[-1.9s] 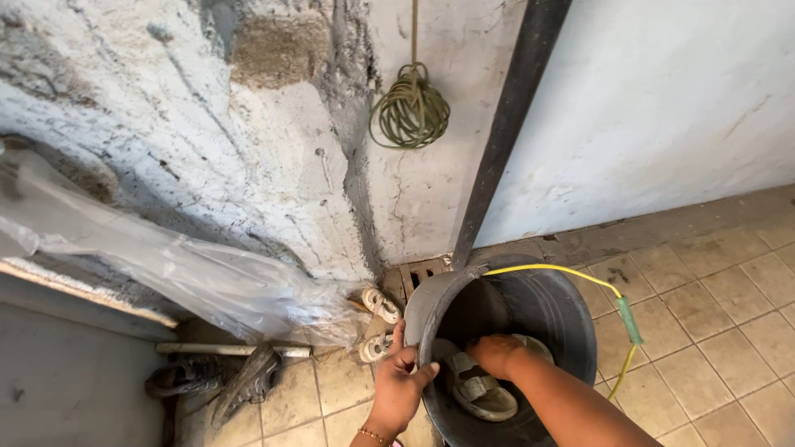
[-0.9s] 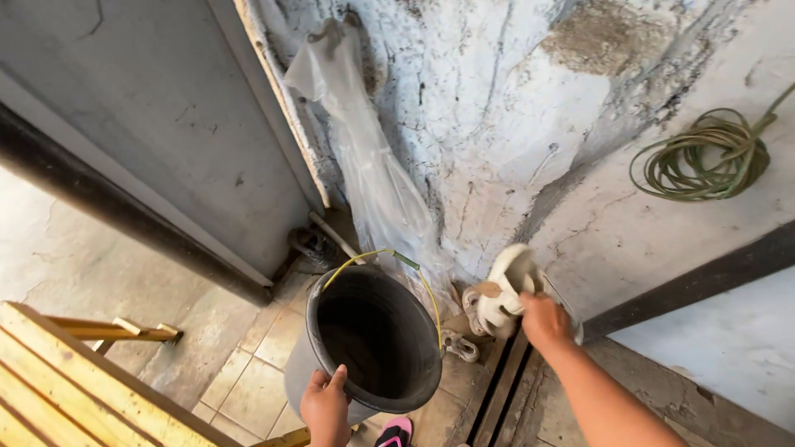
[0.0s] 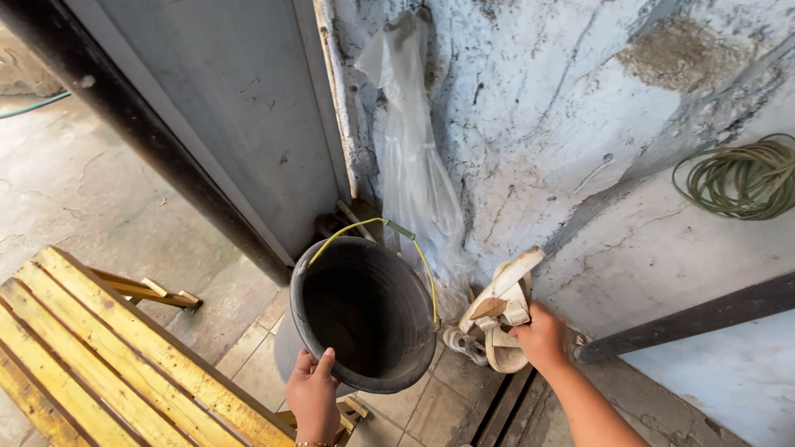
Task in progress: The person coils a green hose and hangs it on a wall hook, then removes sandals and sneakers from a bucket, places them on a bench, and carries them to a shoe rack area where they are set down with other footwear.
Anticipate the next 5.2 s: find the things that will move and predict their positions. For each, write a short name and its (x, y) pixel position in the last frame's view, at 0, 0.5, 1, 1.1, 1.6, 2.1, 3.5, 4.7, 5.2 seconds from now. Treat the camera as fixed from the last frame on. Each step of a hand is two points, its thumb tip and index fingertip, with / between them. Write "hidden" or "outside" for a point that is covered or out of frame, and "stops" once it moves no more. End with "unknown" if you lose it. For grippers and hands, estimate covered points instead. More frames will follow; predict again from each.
black bucket with yellow handle: (360, 315) (331, 317) (188, 347) (126, 379) outside outside outside (344, 303) (464, 406)
pair of cream two-strap sandals: (503, 310) (469, 316) (337, 341) (304, 362) (218, 443) (212, 443) (220, 417) stops
left hand: (329, 352)/(326, 375) (283, 363)/(272, 395) outside outside outside outside outside (289, 351)/(290, 341) (402, 397)/(377, 402)
right hand: (515, 330)/(514, 319) (485, 330)/(479, 318) (341, 346)/(344, 338) (306, 363)/(310, 355) (209, 444)/(215, 440) (188, 397)/(196, 389) (411, 339)/(418, 340) (461, 303)/(470, 292) (551, 353)/(558, 347)

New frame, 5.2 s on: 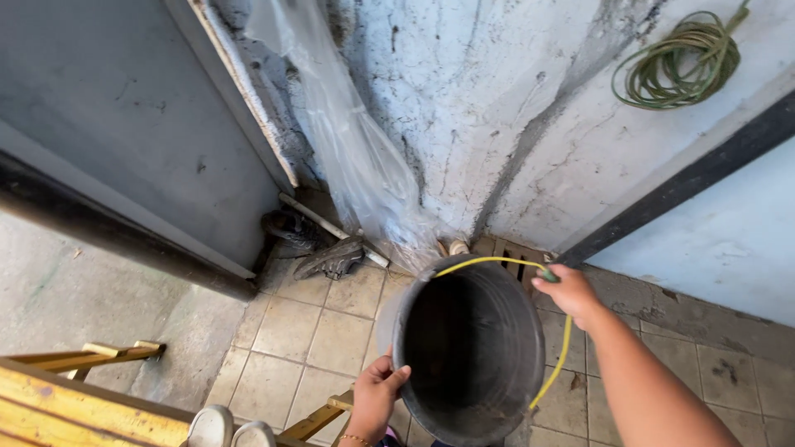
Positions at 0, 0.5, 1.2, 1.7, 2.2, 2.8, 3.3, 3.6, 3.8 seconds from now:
black bucket with yellow handle: (465, 350) (537, 365) (578, 390) (579, 361) stops
pair of small beige strap sneakers: (458, 250) (458, 250) (458, 250) (458, 250) (458, 250) (458, 250) (453, 269) (447, 289) (446, 290)
left hand: (409, 368)/(386, 382) (482, 355)/(469, 342) (441, 333)/(442, 330) (458, 286)/(469, 283) (436, 280)/(444, 278) (400, 293)/(395, 290) (396, 307)/(392, 307) (399, 314)/(394, 314) (394, 314)/(389, 315)
right hand: (535, 278)/(539, 270) (567, 342)/(567, 343) (593, 375)/(593, 375) (473, 302)/(465, 301) (453, 299)/(448, 296) (480, 289)/(469, 283) (471, 287)/(469, 286) (463, 303)/(461, 304) (472, 309)/(469, 312)

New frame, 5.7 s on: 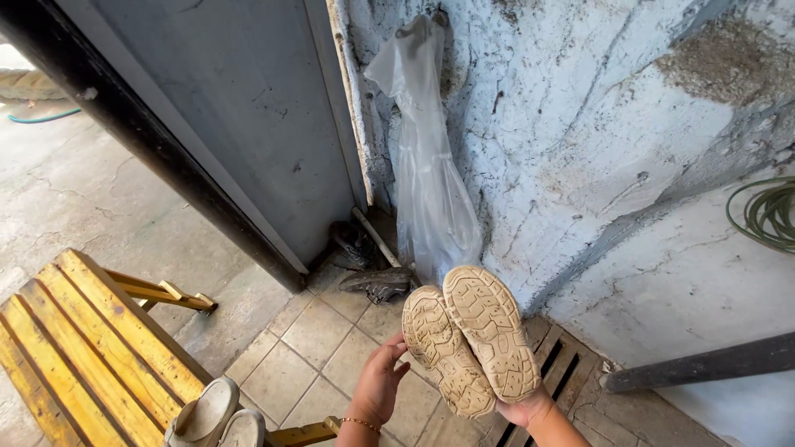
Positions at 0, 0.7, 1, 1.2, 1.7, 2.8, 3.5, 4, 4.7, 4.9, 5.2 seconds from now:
pair of cream two-strap sandals: (219, 421) (219, 421) (219, 421) (219, 421) (219, 421) (219, 421) (219, 421) outside (269, 420) (264, 442) (253, 444)
pair of small beige strap sneakers: (472, 340) (405, 362) (313, 400) (293, 412) (305, 446) outside (425, 411) (372, 417) (384, 419) (385, 426) (352, 424)
left hand: (402, 350)/(419, 334) (264, 419)/(266, 401) (275, 411)/(272, 389) (279, 410)/(279, 397) (302, 417)/(311, 420) (410, 400)/(410, 404) (298, 420)/(288, 400) outside (245, 429)/(247, 430) (258, 446)/(256, 435) outside
right hand: (481, 413)/(448, 405) (406, 363)/(424, 364) (325, 406)/(350, 401) (299, 428)/(328, 421) outside (441, 446)/outside (430, 397)/(456, 398) (381, 398)/(410, 409) (401, 402)/(429, 424) (402, 406)/(430, 430) (371, 430)/(383, 445)

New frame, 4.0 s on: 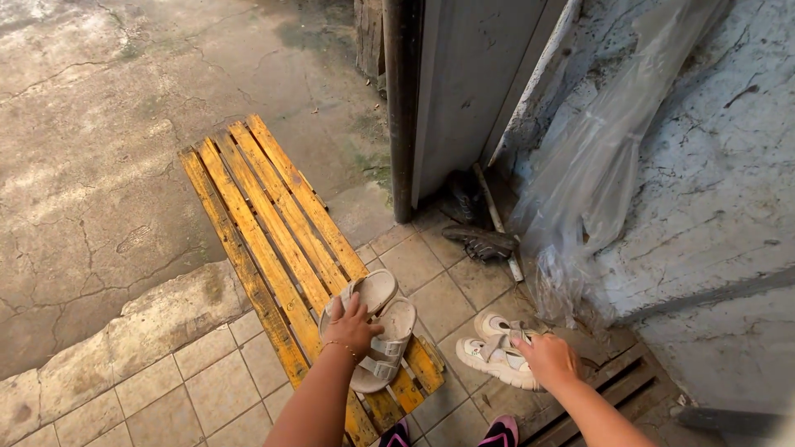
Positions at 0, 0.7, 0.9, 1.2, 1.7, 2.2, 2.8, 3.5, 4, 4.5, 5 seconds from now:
pair of cream two-strap sandals: (370, 325) (400, 319) (390, 335) (392, 332) (376, 342) (442, 351) outside outside outside outside hidden
pair of small beige strap sneakers: (501, 351) (515, 357) (516, 363) (503, 348) (487, 353) (545, 414) outside outside outside hidden hidden
left hand: (369, 344)/(385, 331) (395, 317)/(394, 319) (404, 334)/(396, 326) (389, 341)/(398, 333) (375, 353)/(382, 359) (454, 358)/(444, 361) outside outside outside unknown
right hand: (514, 339)/(537, 358) (536, 349)/(555, 378) (538, 353)/(556, 382) (517, 360)/(528, 376) (487, 383)/(501, 373) (547, 434)/(561, 443) outside outside outside unknown

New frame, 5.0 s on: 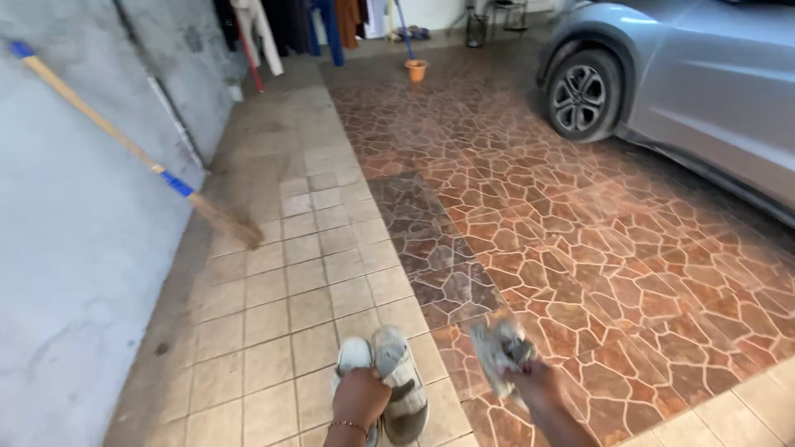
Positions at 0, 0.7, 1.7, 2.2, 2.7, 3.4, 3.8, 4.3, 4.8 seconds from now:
pair of cream two-strap sandals: (383, 385) (366, 231) (437, 115) (445, 83) (461, 65) (447, 42) (453, 36) (454, 25) (450, 8)
pair of small beige strap sneakers: (501, 354) (448, 218) (487, 108) (484, 88) (495, 68) (481, 49) (485, 41) (485, 19) (475, 5)
left hand: (377, 390)/(384, 392) (365, 232)/(364, 241) (437, 115)/(435, 119) (443, 86)/(442, 83) (460, 65)/(460, 69) (446, 42)/(447, 45) (453, 35)/(452, 38) (455, 24)/(454, 28) (451, 8)/(449, 10)
right hand: (500, 374)/(508, 366) (446, 224)/(452, 221) (481, 115)/(491, 118) (478, 96)/(486, 97) (491, 77)/(497, 75) (478, 53)/(484, 55) (482, 44)/(486, 45) (483, 22)/(487, 22) (474, 7)/(476, 9)

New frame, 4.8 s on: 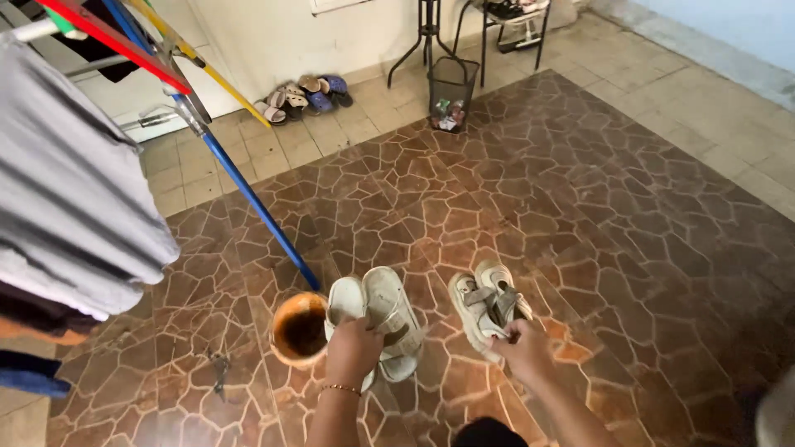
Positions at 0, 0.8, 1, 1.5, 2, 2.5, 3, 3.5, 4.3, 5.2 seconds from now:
pair of cream two-strap sandals: (375, 325) (350, 166) (338, 137) (310, 92) (291, 70) (263, 56) (254, 55) (267, 90) (270, 66) (335, 24)
pair of small beige strap sneakers: (489, 308) (418, 116) (404, 96) (369, 81) (341, 47) (320, 41) (306, 55) (308, 83) (298, 90) (298, 90)
left hand: (378, 334)/(372, 336) (351, 166)/(350, 172) (338, 140)/(336, 147) (310, 92)/(310, 97) (292, 68)/(291, 74) (264, 54)/(263, 60) (255, 53)/(255, 59) (270, 90)/(273, 94) (273, 67)/(272, 71) (333, 26)/(335, 29)
right hand: (490, 343)/(501, 334) (423, 142)/(429, 130) (406, 117)/(413, 107) (385, 77)/(387, 75) (348, 47)/(352, 41) (321, 41)/(325, 38) (304, 52)/(307, 49) (307, 79)/(310, 76) (319, 58)/(322, 59) (344, 13)/(344, 9)

